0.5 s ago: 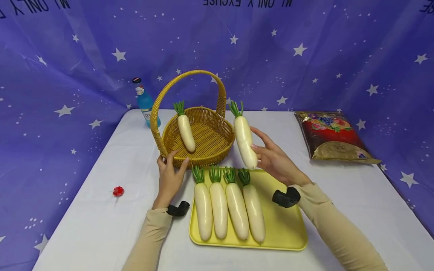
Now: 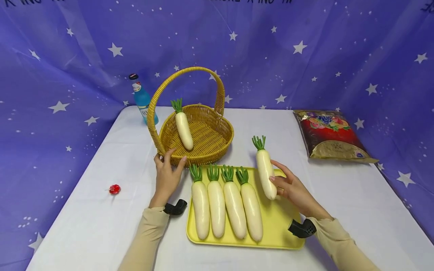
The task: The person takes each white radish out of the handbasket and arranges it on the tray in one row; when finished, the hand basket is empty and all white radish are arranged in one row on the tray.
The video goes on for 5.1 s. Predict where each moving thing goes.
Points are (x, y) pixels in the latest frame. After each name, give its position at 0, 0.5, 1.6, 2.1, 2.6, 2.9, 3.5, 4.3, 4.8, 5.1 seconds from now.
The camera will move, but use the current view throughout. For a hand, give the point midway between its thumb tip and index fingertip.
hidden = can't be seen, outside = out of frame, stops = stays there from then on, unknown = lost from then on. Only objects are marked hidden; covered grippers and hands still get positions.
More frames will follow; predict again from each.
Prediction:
white radish with green top: (266, 173) (263, 194) (266, 203) (260, 183) stops
right hand: (271, 170) (268, 192) (269, 201) (268, 191) (252, 172) (227, 156) (206, 129) (204, 115) (198, 119) (193, 123)

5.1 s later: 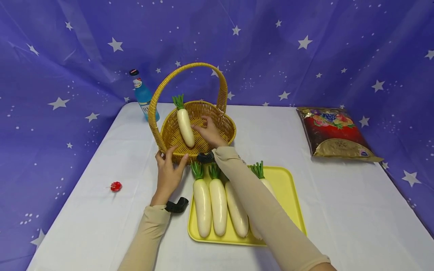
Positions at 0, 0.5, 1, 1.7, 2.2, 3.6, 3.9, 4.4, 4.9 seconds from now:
white radish with green top: (185, 127) (185, 127) (186, 128) (185, 127) (183, 127) (179, 114) (197, 109) (268, 159) (285, 196)
right hand: (195, 120) (195, 122) (193, 125) (187, 131) (186, 130) (183, 111) (203, 106) (274, 156) (290, 193)

